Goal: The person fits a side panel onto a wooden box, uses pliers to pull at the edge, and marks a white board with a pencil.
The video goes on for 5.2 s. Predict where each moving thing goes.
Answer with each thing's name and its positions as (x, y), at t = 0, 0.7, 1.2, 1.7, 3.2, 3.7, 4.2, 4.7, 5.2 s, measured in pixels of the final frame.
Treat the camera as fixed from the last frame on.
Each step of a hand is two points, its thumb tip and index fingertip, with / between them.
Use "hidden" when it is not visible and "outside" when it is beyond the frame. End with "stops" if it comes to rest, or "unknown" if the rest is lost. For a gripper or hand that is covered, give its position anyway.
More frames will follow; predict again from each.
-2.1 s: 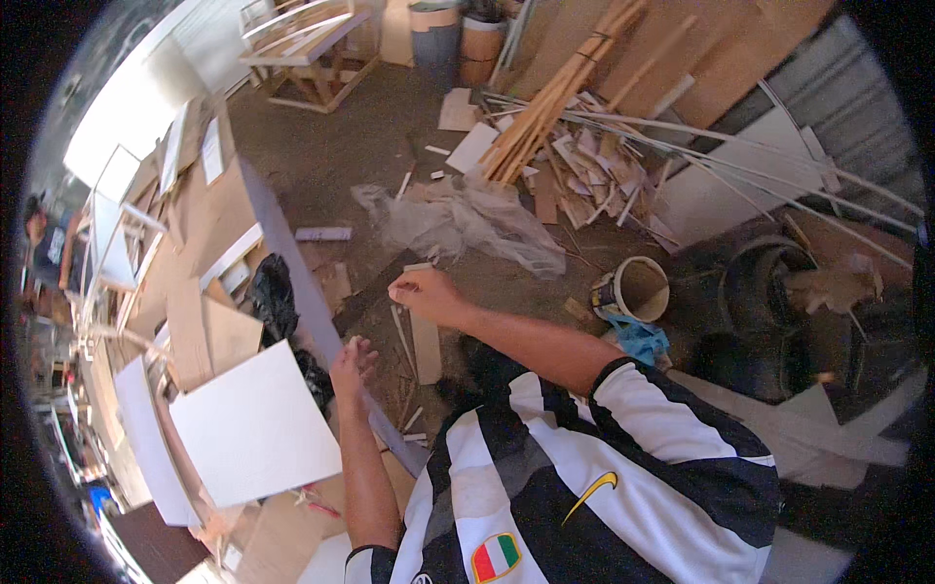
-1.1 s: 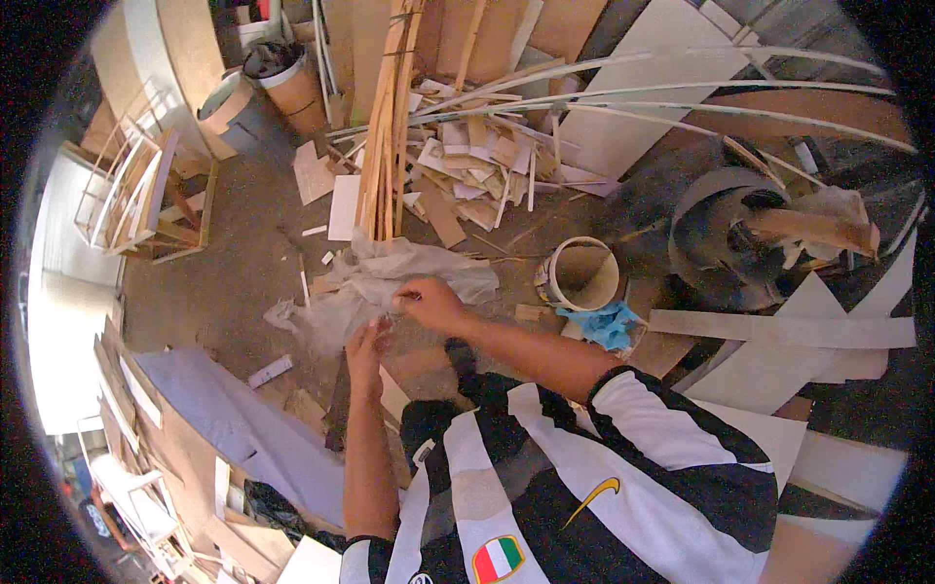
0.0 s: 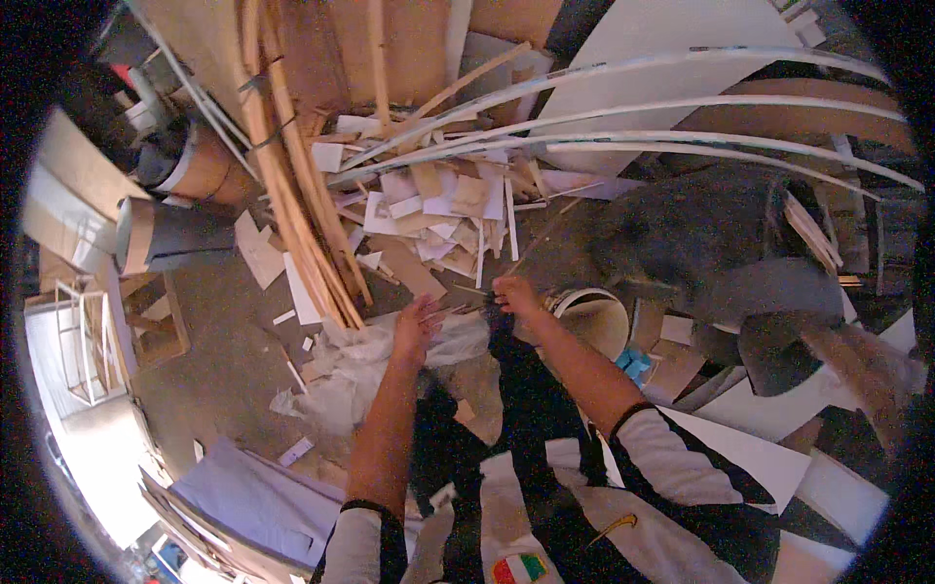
small white square panel: (435, 209) (435, 209) (462, 215) (420, 257) outside outside outside outside outside
left hand: (419, 298)/(432, 295) (424, 228)/(414, 222) (422, 221)/(413, 220) (380, 277)/(379, 277) outside outside outside outside outside
right hand: (496, 283)/(491, 284) (498, 218)/(503, 221) (492, 236)/(495, 233) (470, 278)/(477, 287) outside outside outside outside outside

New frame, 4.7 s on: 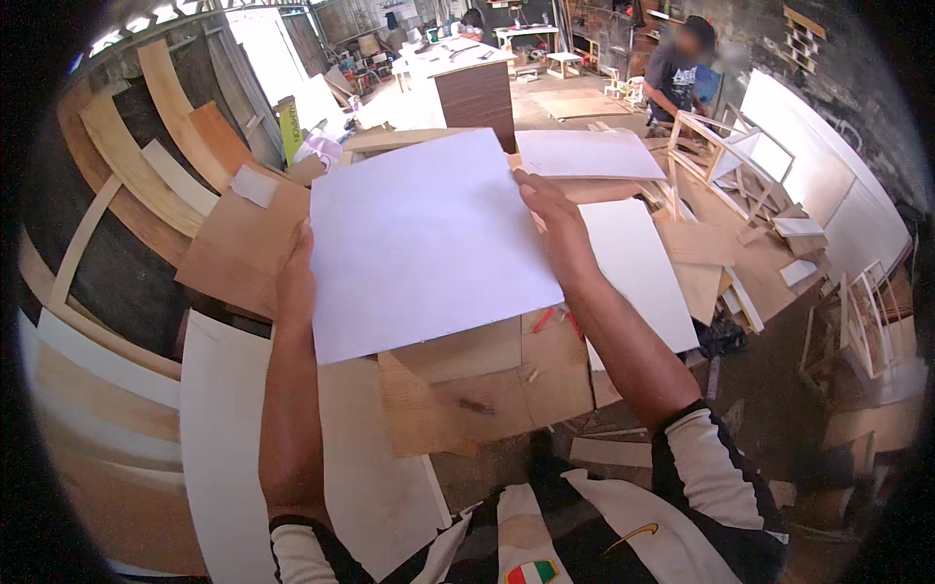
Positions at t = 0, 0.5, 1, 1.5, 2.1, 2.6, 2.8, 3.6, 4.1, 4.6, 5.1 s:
small white square panel: (431, 245) (412, 213) (391, 217) (392, 213) (390, 210) (400, 203) (423, 196) (417, 227) (411, 224) (410, 232) (414, 264)
left hand: (308, 227)/(326, 220) (314, 225)/(325, 219) (338, 345)/(331, 231) (345, 322)/(335, 232) (343, 311)/(335, 228) (321, 316)/(320, 236) (314, 309)/(320, 233) (263, 265)/(274, 261) (311, 284)/(328, 241) (304, 305)/(323, 253) (301, 379)/(326, 298)
right hand: (523, 192)/(517, 175) (540, 189)/(522, 175) (530, 260)/(542, 215) (525, 257)/(546, 215) (521, 252)/(544, 210) (503, 263)/(517, 214) (506, 263)/(514, 213) (527, 190)/(540, 166) (527, 209)/(526, 192) (525, 215)/(517, 202) (558, 242)/(534, 235)

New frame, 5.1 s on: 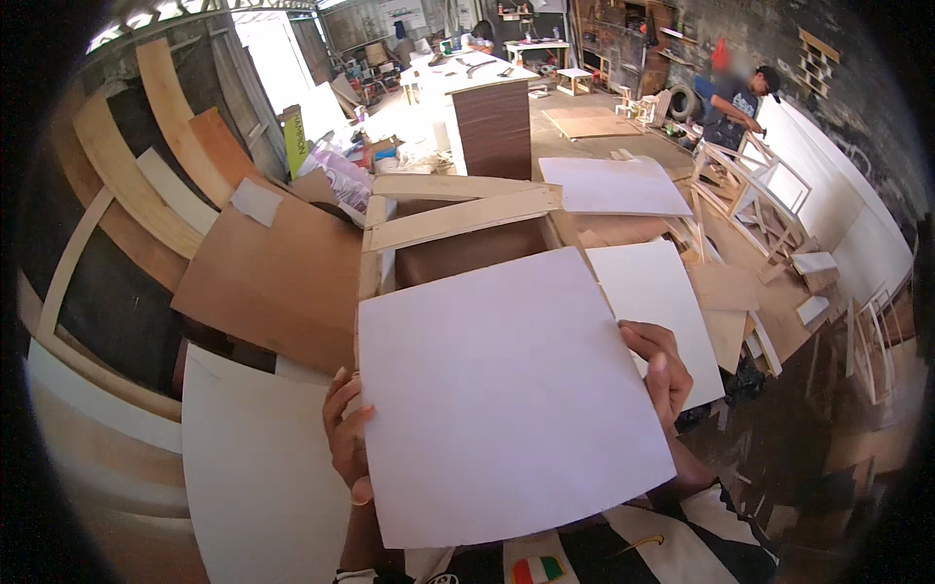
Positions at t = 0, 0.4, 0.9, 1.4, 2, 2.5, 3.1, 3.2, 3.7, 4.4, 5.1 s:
small white square panel: (504, 397) (492, 361) (493, 321) (489, 316) (481, 309) (475, 308) (464, 307) (463, 307) (481, 308) (483, 302) (499, 324)
left hand: (353, 505)/(368, 403) (356, 434)/(359, 354) (348, 378)/(369, 323) (395, 463)/(386, 354) (394, 433)/(380, 344) (388, 435)/(372, 344) (388, 434)/(376, 337) (389, 433)/(377, 337) (405, 419)/(367, 343) (365, 376)/(349, 343) (388, 448)/(364, 362)
right hand: (655, 355)/(620, 335) (634, 312)/(608, 289) (608, 282)/(596, 261) (646, 413)/(595, 312) (635, 395)/(592, 299) (625, 391)/(585, 298) (630, 374)/(589, 293) (626, 374)/(588, 294) (611, 387)/(590, 297) (577, 396)/(585, 308) (604, 404)/(593, 327)

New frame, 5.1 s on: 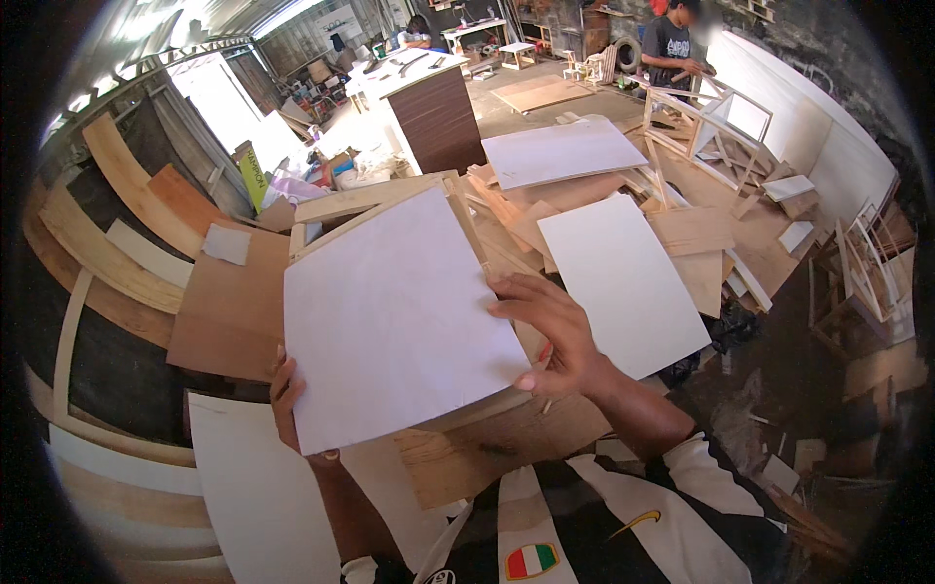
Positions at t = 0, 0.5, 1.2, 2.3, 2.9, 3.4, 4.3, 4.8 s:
small white square panel: (397, 324) (423, 334) (484, 460) (670, 343) (659, 324) (687, 297) (673, 262) (666, 280)
large white rectangular board: (624, 286) (624, 286) (624, 286) (624, 286) (631, 266) (642, 244) (614, 245) (605, 260)
left hand: (328, 451)/(301, 378) (327, 497)/(309, 414) (437, 483)/(442, 481) (600, 340)/(589, 339) (611, 348)/(602, 335) (624, 312)/(616, 318) (595, 313)/(589, 315) (588, 336)/(579, 337)
right hand: (512, 387)/(496, 308) (521, 387)/(513, 340) (584, 424)/(577, 436) (695, 372)/(686, 379) (670, 360)/(666, 365) (697, 342)/(688, 338) (707, 261)/(714, 270) (722, 241)/(719, 245)

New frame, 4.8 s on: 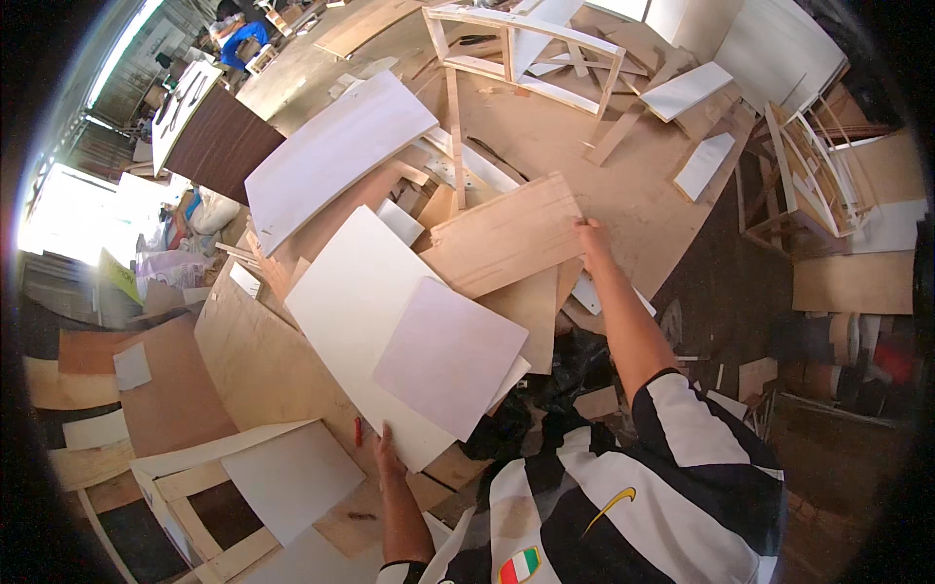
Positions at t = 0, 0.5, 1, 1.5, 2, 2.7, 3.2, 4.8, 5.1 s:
small white square panel: (449, 356) (445, 358) (434, 396) (433, 400) (429, 405) (497, 293) (482, 333) stops
large white rectangular board: (377, 328) (373, 327) (362, 366) (363, 375) (362, 387) (342, 430) (363, 462) outside outside
long brown plywood plank: (500, 239) (520, 220) (550, 180) (552, 188) (551, 174) stops
left hand: (385, 423)/(385, 414) (370, 424)/(367, 415) (363, 457)/(366, 453) (374, 465)/(369, 459) (376, 472)/(374, 464) (368, 502)/(368, 491) (374, 534)/(374, 516) outside outside
right hand: (570, 220)/(568, 222) (632, 199)/(630, 202) (689, 208)/(682, 209) (593, 283)/(612, 274) (471, 391)/(492, 358) (517, 341)/(533, 322) (383, 436)/(366, 409) outside outside

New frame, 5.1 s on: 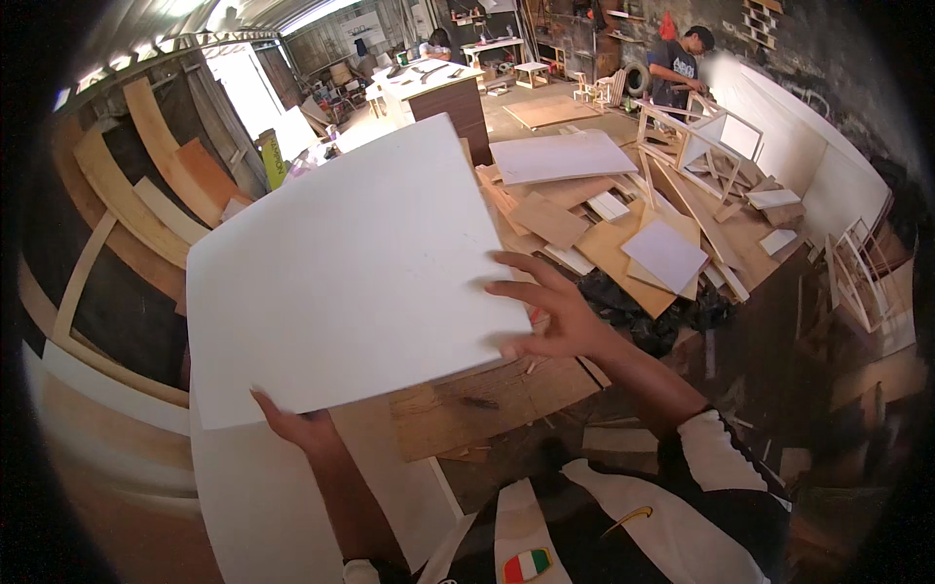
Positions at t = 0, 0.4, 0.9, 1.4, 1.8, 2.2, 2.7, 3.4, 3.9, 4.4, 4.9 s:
large white rectangular board: (358, 277) (370, 257) (383, 246) (364, 255) (370, 261) (368, 270) (375, 267) (376, 258) (371, 260) (362, 263) (358, 258)
left hand: (253, 387)/(261, 359) (246, 352)/(256, 333) (242, 332)/(252, 310) (263, 336)/(275, 307) (277, 360)/(279, 331) (278, 369)/(274, 337) (281, 370)/(277, 334) (283, 360)/(285, 330) (278, 360)/(281, 334) (266, 370)/(273, 344) (263, 363)/(272, 338)
right hand: (509, 357)/(491, 287) (487, 320)/(478, 245) (480, 309)/(484, 239) (512, 229)/(497, 180) (448, 164)/(448, 152) (455, 165)/(454, 152) (464, 156)/(462, 147) (463, 148)/(459, 147) (458, 144)/(447, 156) (443, 149)/(439, 158) (437, 151)/(439, 156)

